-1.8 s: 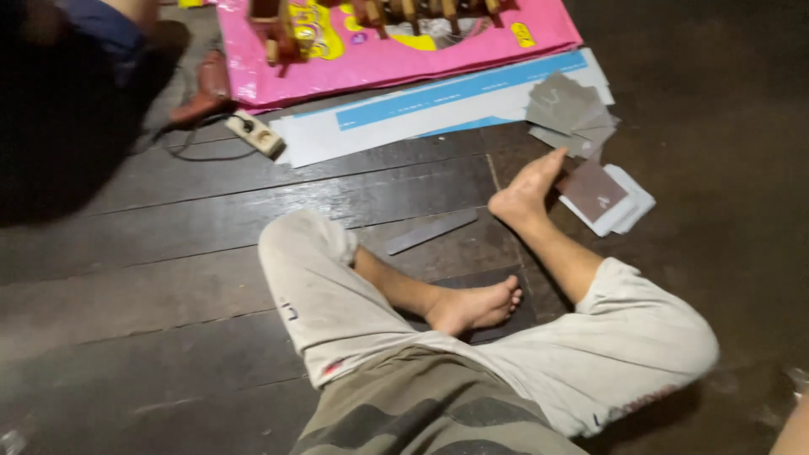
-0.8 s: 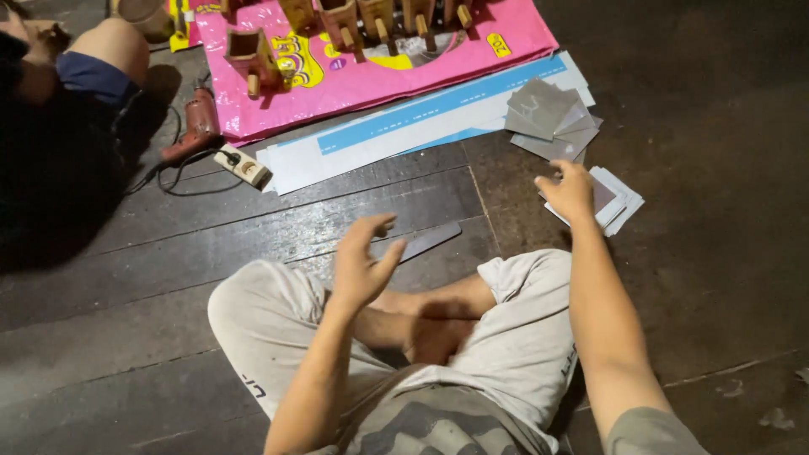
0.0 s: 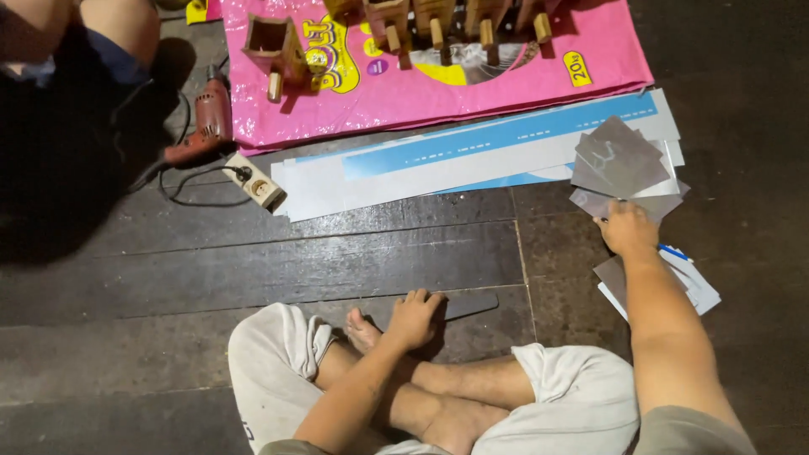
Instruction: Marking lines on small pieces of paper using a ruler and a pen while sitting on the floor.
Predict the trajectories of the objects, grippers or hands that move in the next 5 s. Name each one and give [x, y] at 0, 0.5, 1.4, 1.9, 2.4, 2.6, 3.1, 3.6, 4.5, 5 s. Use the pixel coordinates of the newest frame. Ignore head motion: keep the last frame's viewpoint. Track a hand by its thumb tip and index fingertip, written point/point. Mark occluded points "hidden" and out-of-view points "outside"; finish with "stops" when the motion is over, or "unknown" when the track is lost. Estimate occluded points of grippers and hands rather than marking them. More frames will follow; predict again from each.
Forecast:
grey metal ruler: [453, 306] [448, 300] [419, 264] [420, 259] [420, 261] [417, 261] [409, 254] [402, 255] [410, 256] [388, 265]
blue pen: [670, 252] [679, 248] [512, 319] [632, 302] [701, 390] [673, 374] [603, 333] [492, 313] [510, 281] [512, 303]
shiny square sheet: hidden [635, 211] [453, 277] [568, 231] [662, 306] hidden hidden hidden hidden hidden
brownish square sheet with white mark: [612, 277] [612, 277] [612, 277] [612, 277] [672, 316] [661, 300] [543, 279] [441, 278] stops
left hand: [433, 326]/[439, 299] [427, 315]/[433, 291] [403, 288]/[403, 262] [405, 285]/[400, 257] [405, 289]/[401, 261] [403, 288]/[399, 259] [398, 282]/[393, 255] [392, 283]/[386, 256] [400, 282]/[394, 255] [404, 282]/[384, 262]
right hand: [600, 219]/[617, 209] [618, 226]/[630, 223] [459, 314]/[449, 297] [572, 266]/[573, 274] [612, 314]/[676, 304] [623, 308]/[657, 303] [553, 306]/[544, 302] [425, 319]/[432, 283] [443, 298]/[459, 245] [441, 302]/[464, 252]

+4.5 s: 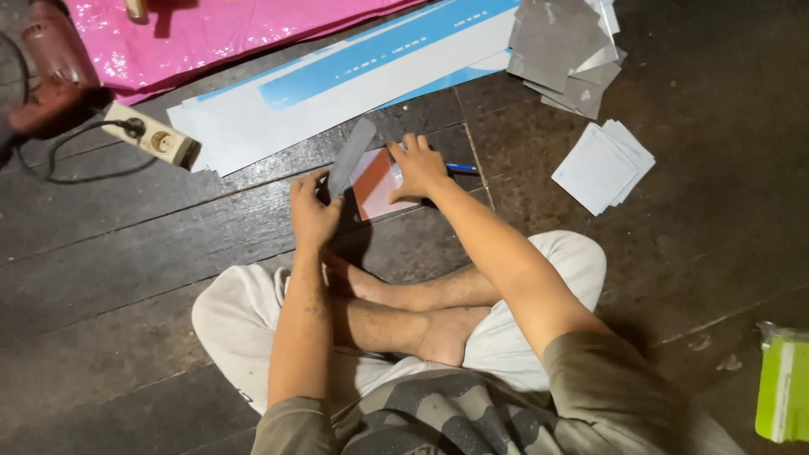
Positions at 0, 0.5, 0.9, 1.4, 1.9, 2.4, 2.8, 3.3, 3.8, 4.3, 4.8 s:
grey metal ruler: [344, 167] [323, 185] [351, 185] [353, 177] [361, 189] [336, 174] [335, 177] [289, 179] [207, 220] [164, 214] [202, 192]
blue pen: [453, 167] [460, 187] [449, 200] [435, 216] [470, 199] [540, 187] [600, 177] [684, 162] [445, 160] [350, 190] [345, 201]
brownish square sheet with white mark: [382, 183] [381, 183] [387, 191] [384, 196] [405, 203] [544, 42] stops
stack of white square sheets: [603, 167] [603, 167] [603, 167] [603, 167] [603, 167] [603, 167] [609, 162] [596, 160] [358, 190] [268, 200] [250, 222]
left hand: [342, 199]/[326, 173] [346, 200]/[318, 185] [363, 205]/[336, 184] [364, 208]/[347, 176] [378, 214]/[373, 186] [360, 188]/[341, 168] [356, 190]/[336, 169] [316, 186]/[296, 171] [257, 217]/[215, 208] [228, 213]/[176, 203] [255, 204]/[215, 188]
right hand: [391, 204]/[392, 144] [390, 208]/[400, 150] [381, 188]/[392, 145] [374, 199]/[386, 153] [426, 171]/[430, 163] [592, 137]/[650, 95] [603, 166]/[647, 130] [598, 168]/[606, 155] [399, 191]/[389, 179] [310, 235]/[296, 208] [286, 214]/[294, 182]

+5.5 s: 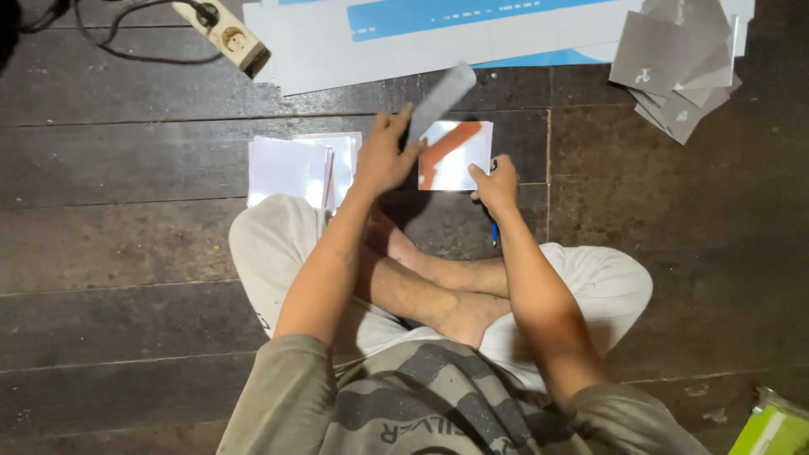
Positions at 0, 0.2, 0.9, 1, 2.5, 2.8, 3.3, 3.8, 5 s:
grey metal ruler: [427, 114] [427, 124] [384, 82] [365, 72] [457, 124] [442, 105] [447, 108] [442, 115] [439, 109]
blue pen: [494, 225] [501, 227] [500, 208] [469, 200] [539, 168] [537, 159] [541, 151] [521, 155] [547, 128]
pinkish square sheet with scuff: [455, 155] [455, 162] [451, 147] [412, 151] [337, 151] stops
left hand: [421, 146]/[410, 108] [420, 150]/[411, 119] [390, 120]/[367, 84] [371, 118]/[348, 76] [445, 147]/[442, 112] [419, 150]/[378, 102] [427, 136]/[420, 106] [420, 121]/[411, 110] [422, 120]/[408, 101]
right hand: [475, 167]/[491, 166] [475, 168]/[489, 173] [478, 159]/[485, 157] [441, 159]/[455, 151] [480, 135]/[486, 113] [480, 119]/[490, 98] [482, 117]/[486, 98] [525, 96]/[527, 100] [551, 125]/[561, 125]

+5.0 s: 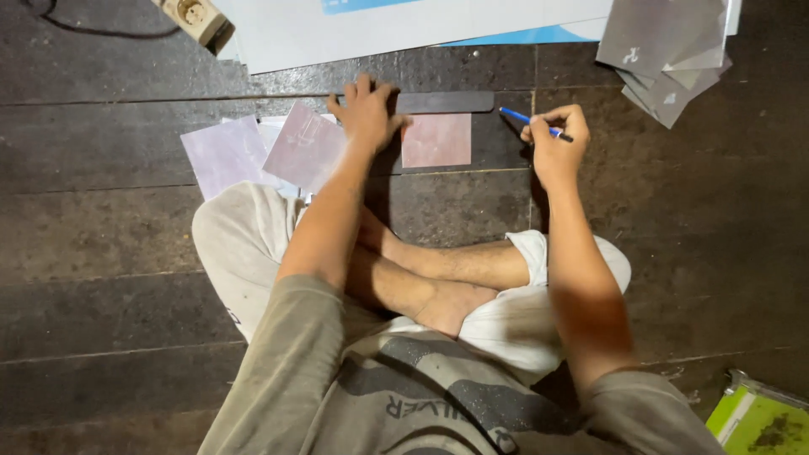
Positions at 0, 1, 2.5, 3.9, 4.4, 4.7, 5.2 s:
grey metal ruler: [423, 102] [518, 137] [459, 121] [426, 103] [433, 97] [439, 99] [437, 102]
blue pen: [533, 123] [596, 187] [542, 131] [503, 101] [510, 97] [480, 108] [433, 117]
pinkish square sheet: [436, 134] [431, 180] [432, 134] stops
left hand: [406, 113]/[391, 94] [419, 196]/[429, 165] [418, 152]/[392, 114] [423, 133]/[402, 105] [400, 93]/[392, 90] stops
right hand: [538, 120]/[547, 120] [528, 170]/[539, 141] [480, 141]/[474, 116] [439, 109]/[440, 96] [456, 102]/[447, 92] [494, 86]/[481, 95] [431, 115]/[441, 119]

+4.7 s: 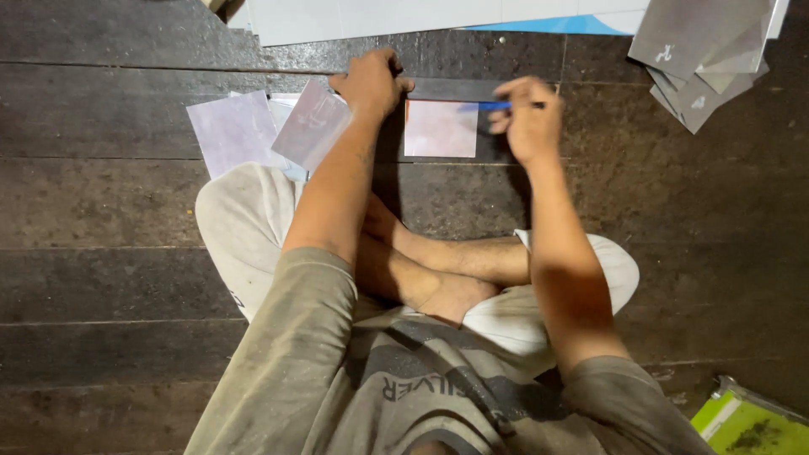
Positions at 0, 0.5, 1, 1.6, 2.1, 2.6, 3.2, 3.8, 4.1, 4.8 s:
grey metal ruler: [449, 90] [447, 93] [445, 92] [478, 166] [549, 134] [524, 122] [534, 122] [535, 128] [534, 132] [442, 97]
blue pen: [496, 106] [444, 111] [563, 125] [586, 179] [629, 197] [600, 187] [551, 163] [550, 166] [550, 168] [531, 116]
pinkish square sheet: [441, 124] [441, 124] [441, 124] [441, 124] [431, 138] [451, 127] [439, 130] [447, 124] [446, 126] [439, 131]
left hand: [408, 87]/[398, 75] [410, 86]/[397, 76] [412, 94]/[402, 71] [452, 172]/[447, 152] [426, 172]/[430, 133] [471, 144]/[427, 109] [461, 165]/[447, 122] [455, 154]/[447, 93] [432, 158]/[442, 102] [434, 143]/[408, 87]
right hand: [514, 84]/[498, 91] [442, 109]/[452, 114] [559, 118]/[567, 118] [507, 190]/[511, 151] [559, 177]/[575, 147] [534, 165]/[550, 137] [535, 168]/[554, 143] [537, 173]/[551, 145] [538, 175]/[551, 147] [467, 114]/[466, 91]

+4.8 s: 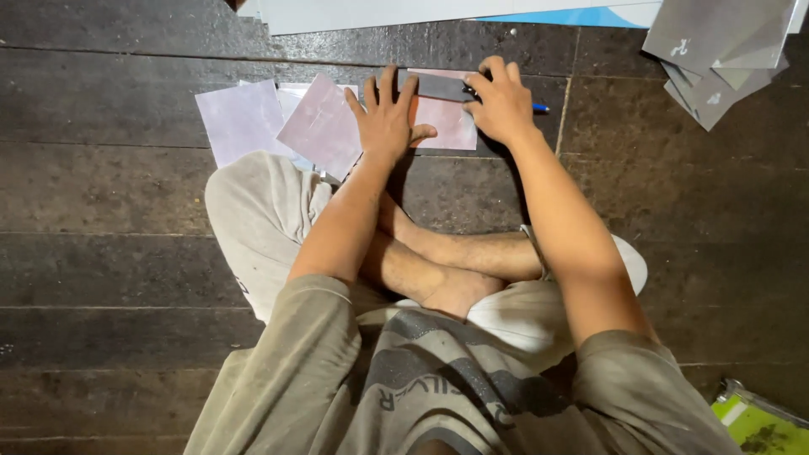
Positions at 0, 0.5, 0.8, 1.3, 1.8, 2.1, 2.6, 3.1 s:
grey metal ruler: [445, 88] [441, 82] [438, 80] [446, 89] [446, 73] [469, 102] [536, 143] [566, 132]
blue pen: [533, 107] [531, 107] [506, 72] [445, 106] [555, 98] [582, 138] [622, 199] hidden
pinkish square sheet: [442, 114] [442, 114] [442, 114] [442, 114] [442, 114] [442, 114] [440, 125] [457, 147]
left hand: [436, 134]/[412, 78] [409, 83]/[405, 72] [409, 81]/[400, 71] [410, 84]/[400, 74] [412, 83]/[403, 61] [420, 122]/[417, 91] [430, 123]/[420, 74] [447, 185]/[457, 138]
right hand: [470, 105]/[469, 82] [469, 98]/[467, 72] [508, 57]/[503, 46] [440, 102]/[449, 106] [553, 95]/[557, 102] [533, 130]/[524, 94] [556, 170]/[568, 152] [559, 163]/[579, 150]

